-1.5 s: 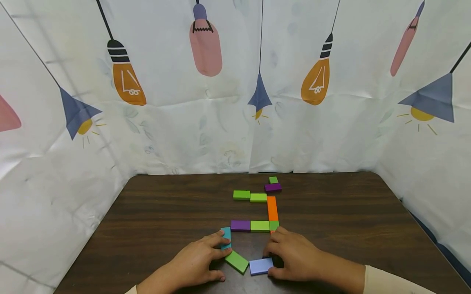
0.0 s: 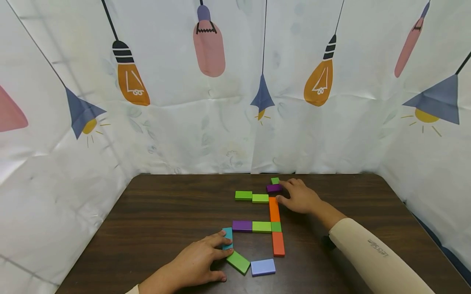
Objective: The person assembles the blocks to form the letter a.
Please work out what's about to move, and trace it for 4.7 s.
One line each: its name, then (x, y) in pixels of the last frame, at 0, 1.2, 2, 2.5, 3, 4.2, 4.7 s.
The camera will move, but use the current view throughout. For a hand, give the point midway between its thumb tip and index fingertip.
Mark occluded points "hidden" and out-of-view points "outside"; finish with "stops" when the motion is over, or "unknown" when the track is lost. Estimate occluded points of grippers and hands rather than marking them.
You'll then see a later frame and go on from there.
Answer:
small green square block: (275, 180) (291, 181) (298, 193) (297, 202) (294, 210) (290, 234) (289, 242)
right hand: (272, 191) (285, 185) (292, 196) (292, 206) (289, 216) (286, 241) (284, 251)

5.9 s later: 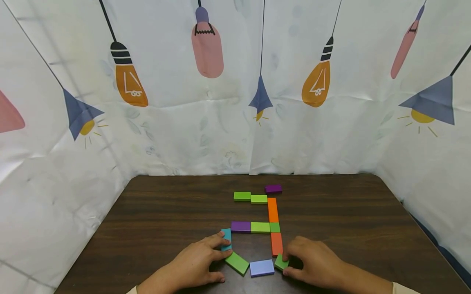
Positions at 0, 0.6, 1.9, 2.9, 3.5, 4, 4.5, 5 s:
dark purple rectangular block: (273, 189) (273, 189) (273, 189) (273, 189) (279, 192) (289, 196) (295, 203) (301, 215)
right hand: (277, 273) (276, 275) (283, 208) (271, 196) (278, 199) (286, 201) (292, 206) (297, 220)

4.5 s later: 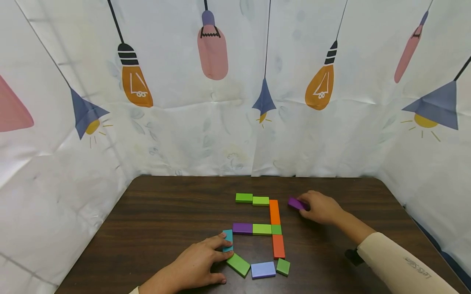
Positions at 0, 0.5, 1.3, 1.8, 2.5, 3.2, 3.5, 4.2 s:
dark purple rectangular block: (297, 205) (303, 217) (305, 235) (305, 243) (304, 256) (303, 270) stops
right hand: (294, 209) (299, 223) (301, 241) (301, 250) (298, 263) (299, 277) (298, 280) (295, 278)

